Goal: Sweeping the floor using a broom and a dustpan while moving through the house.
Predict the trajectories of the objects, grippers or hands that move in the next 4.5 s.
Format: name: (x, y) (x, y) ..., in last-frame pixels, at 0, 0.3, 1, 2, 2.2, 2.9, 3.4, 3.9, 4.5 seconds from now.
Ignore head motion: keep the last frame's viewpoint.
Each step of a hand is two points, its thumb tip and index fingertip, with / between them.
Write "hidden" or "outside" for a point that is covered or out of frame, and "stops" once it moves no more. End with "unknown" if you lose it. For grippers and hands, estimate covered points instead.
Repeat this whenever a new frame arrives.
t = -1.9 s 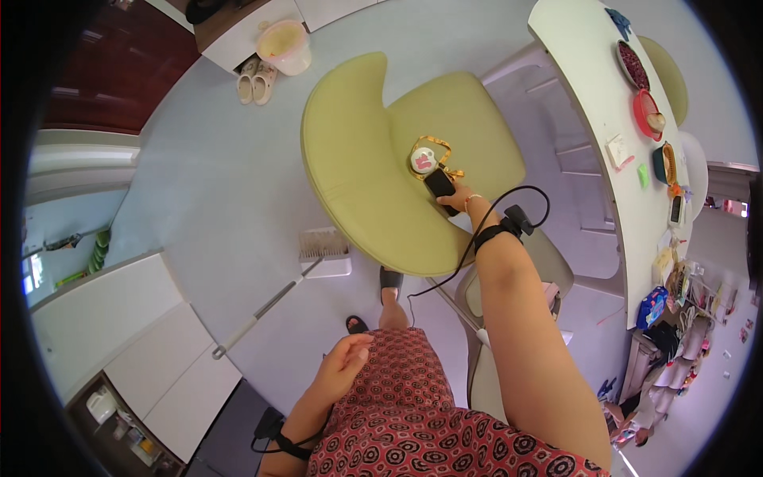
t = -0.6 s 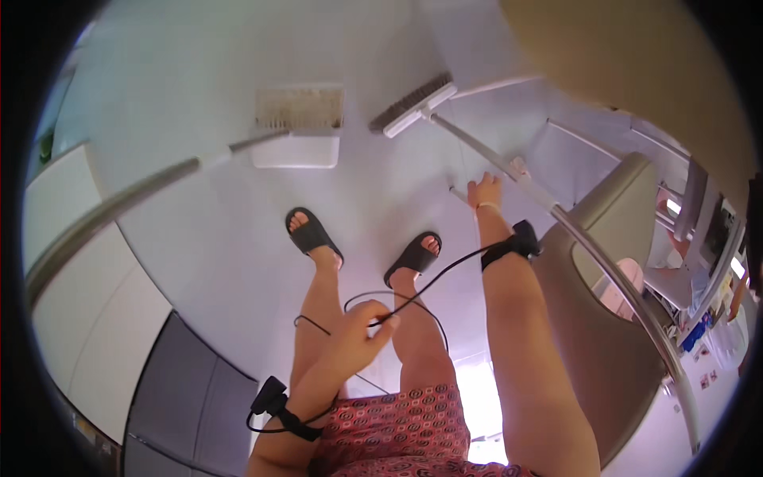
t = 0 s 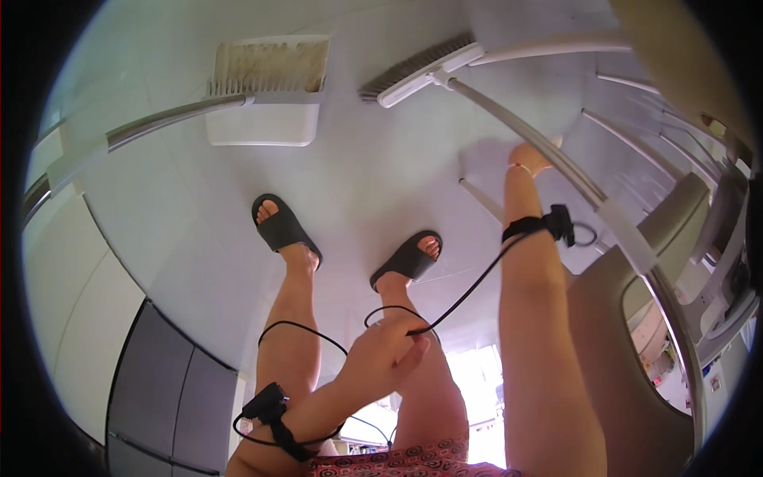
long-handled broom: (560, 161) (560, 161) (560, 161) (560, 161) (453, 134) (392, 72) (335, 49) (365, 143) (425, 231)
white long-handled dustpan: (254, 100) (254, 100) (254, 100) (254, 100) (254, 100) (242, 157) (212, 198) (206, 180) (218, 206)
crumpled white tissue: (552, 144) (391, 154) (474, 123) (455, 28) hidden hidden hidden hidden hidden
left hand: (426, 346)/(421, 329) (382, 334)/(369, 328) (329, 275)/(338, 257) (304, 227)/(303, 199) (282, 149)/(227, 120) (218, 260)/(222, 249) (212, 294)/(214, 285) (158, 292)/(162, 286) (156, 229)/(158, 214)
right hand: (534, 144)/(542, 142) (407, 173)/(402, 169) (443, 134)/(455, 128) (440, 173)/(449, 156) (498, 173)/(502, 171) (427, 175)/(443, 174) (356, 138)/(360, 114) (395, 285)/(402, 257) (414, 355)/(426, 332)

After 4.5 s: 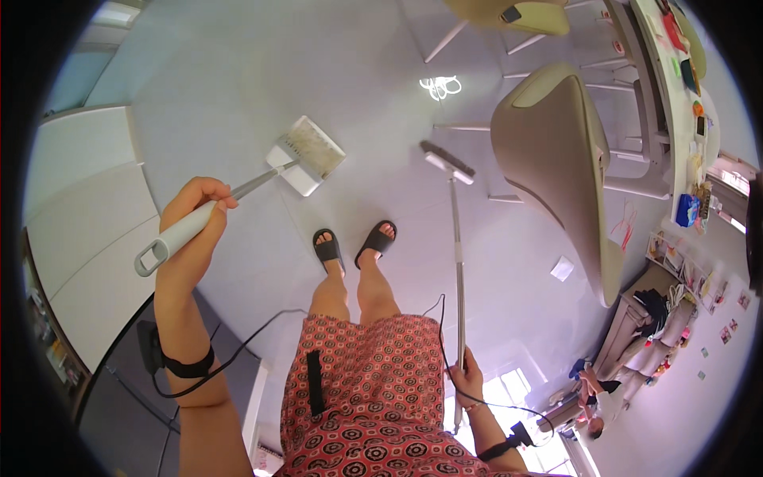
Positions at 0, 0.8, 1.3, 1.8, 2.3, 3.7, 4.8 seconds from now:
long-handled broom: (458, 250) (497, 220) (502, 211) (441, 227) (489, 116) (438, 220) (489, 205)
white long-handled dustpan: (297, 162) (303, 159) (287, 172) (274, 181) (287, 175) (306, 174) (304, 161)
left hand: (222, 205)/(227, 193) (162, 187)/(181, 142) (216, 167)/(235, 139) (258, 158)/(274, 139) (262, 204)/(270, 189) (233, 273)/(230, 244) (221, 239)/(221, 208)
right hand: (453, 369)/(464, 347) (481, 280)/(490, 266) (491, 293)/(500, 278) (448, 343)/(457, 321) (467, 189)/(472, 174) (472, 329)/(476, 310) (478, 281)/(484, 270)

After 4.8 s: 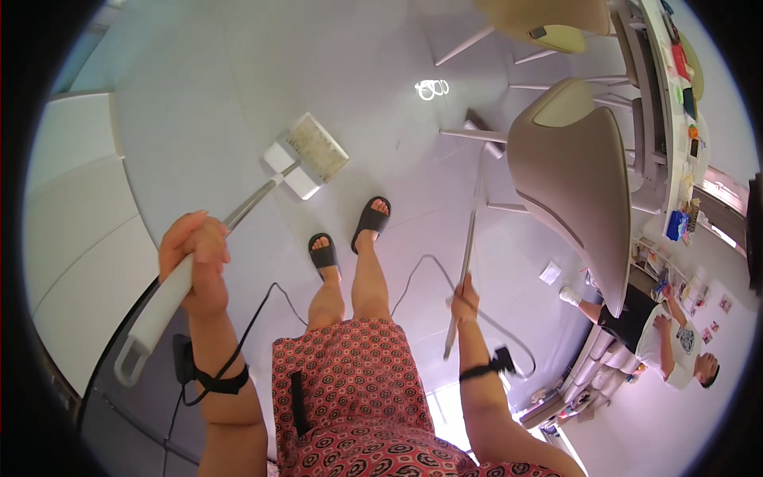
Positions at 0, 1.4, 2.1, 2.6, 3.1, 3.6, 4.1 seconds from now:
long-handled broom: (475, 209) (410, 208) (440, 173) (429, 131) (483, 120) (458, 154) (451, 183)
white long-handled dustpan: (298, 162) (269, 211) (343, 271) (379, 269) (382, 264) (385, 271) (391, 269)
left hand: (204, 243)/(204, 210) (236, 345)/(236, 334) (357, 394)/(356, 389) (406, 363)/(405, 359) (410, 329)/(409, 320) (424, 270)/(419, 264) (437, 279)/(430, 273)
right hand: (461, 284)/(467, 273) (464, 299)/(461, 276) (512, 231)/(505, 211) (517, 170)/(505, 155) (563, 164)/(555, 149) (529, 175)/(517, 164) (552, 202)/(535, 188)

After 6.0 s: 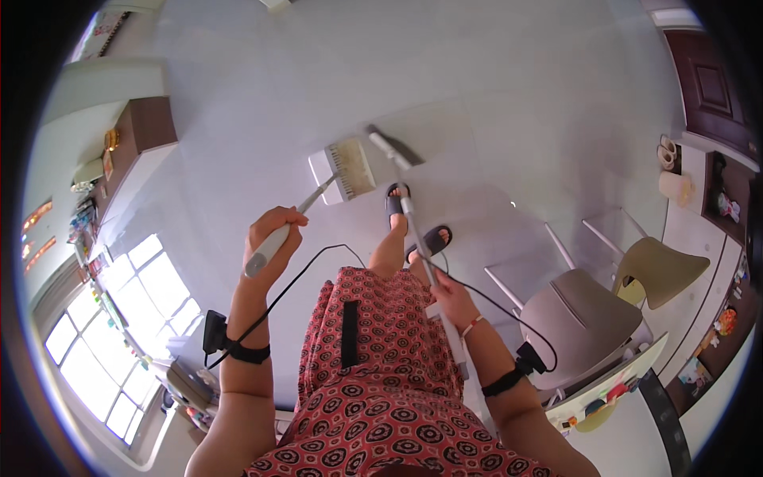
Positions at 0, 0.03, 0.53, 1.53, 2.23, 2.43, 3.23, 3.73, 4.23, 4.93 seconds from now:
long-handled broom: (407, 206) (400, 208) (444, 190) (445, 196) (514, 91) (504, 56) (409, 88) (404, 82) (399, 31) outside
white long-handled dustpan: (337, 174) (338, 173) (341, 180) (362, 180) (372, 198) (357, 199) (324, 169) (330, 136) (323, 115) (300, 33)
left hand: (298, 225)/(303, 221) (299, 225)/(304, 220) (278, 231)/(286, 229) (305, 224)/(310, 219) (335, 239)/(337, 236) (331, 248)/(332, 245) (291, 249)/(290, 246) (314, 187)/(315, 184) (291, 154)/(293, 152) (254, 86)/(257, 86)
right hand: (438, 283)/(437, 263) (432, 286)/(429, 266) (477, 289)/(479, 268) (497, 297)/(507, 256) (579, 188)/(583, 169) (583, 151)/(585, 132) (469, 147)/(463, 123) (473, 150)/(473, 143) (469, 134)/(479, 132) (432, 63)/(440, 68)

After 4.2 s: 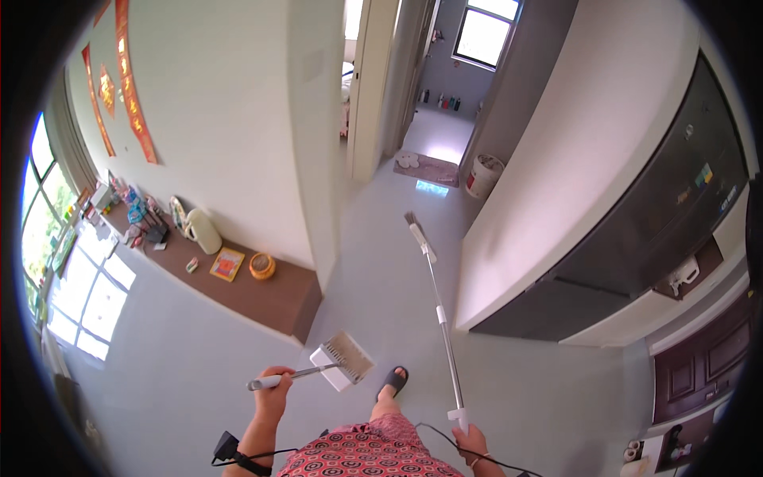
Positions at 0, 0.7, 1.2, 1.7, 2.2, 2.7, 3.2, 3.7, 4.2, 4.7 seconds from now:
long-handled broom: (440, 314) (436, 249) (439, 276) (450, 248) (398, 287) (404, 257) (443, 219) (428, 238) (454, 241) (451, 209)
white long-handled dustpan: (339, 364) (368, 278) (377, 249) (366, 250) (358, 259) (362, 253) (390, 200) (398, 192) (404, 196) (414, 177)
left hand: (290, 375)/(292, 374) (301, 298)/(304, 297) (331, 242)/(331, 248) (327, 237)/(324, 243) (351, 250)/(347, 255) (341, 249)/(343, 252) (351, 206)/(353, 208) (360, 203)/(361, 207) (370, 204)/(371, 210) (372, 177)/(372, 182)
right hand: (451, 432)/(460, 430) (453, 365)/(457, 369) (448, 370)/(452, 377) (469, 299)/(469, 298) (430, 344)/(432, 341) (456, 334)/(453, 326) (469, 272)/(468, 263) (451, 280)/(451, 279) (473, 295)/(476, 287) (462, 244)/(463, 244)

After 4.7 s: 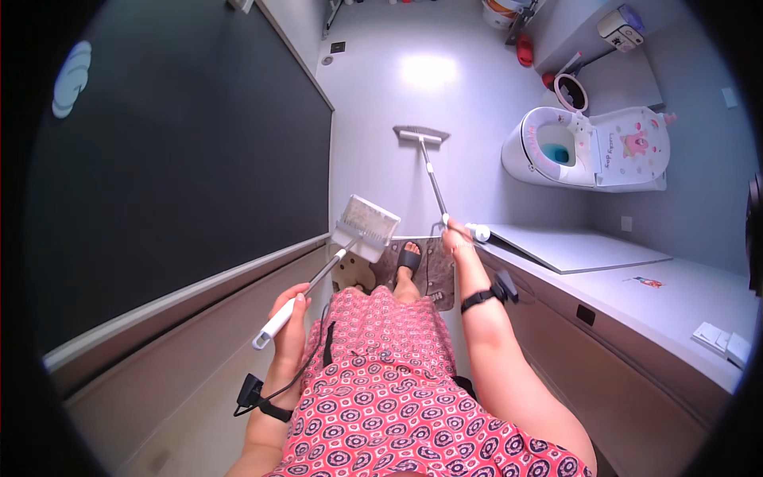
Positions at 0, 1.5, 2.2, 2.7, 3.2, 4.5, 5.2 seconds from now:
long-handled broom: (429, 169) (580, 189) (555, 178) (467, 78) (450, 136) (448, 97) (485, 53)
white long-handled dustpan: (361, 234) (448, 72) (473, 65) (430, 37) (351, 33) outside outside
left hand: (304, 294)/(308, 286) (371, 68)/(373, 71) (395, 38)/(395, 43) (363, 38)/(366, 44) (301, 54)/(307, 56) (275, 12)/(280, 16) (291, 6)/(295, 10)
right hand: (447, 232)/(449, 221) (561, 220)/(560, 221) (533, 213)/(528, 216) (483, 123)/(478, 123) (482, 226)/(491, 210) (485, 161)/(487, 155) (521, 101)/(522, 103)

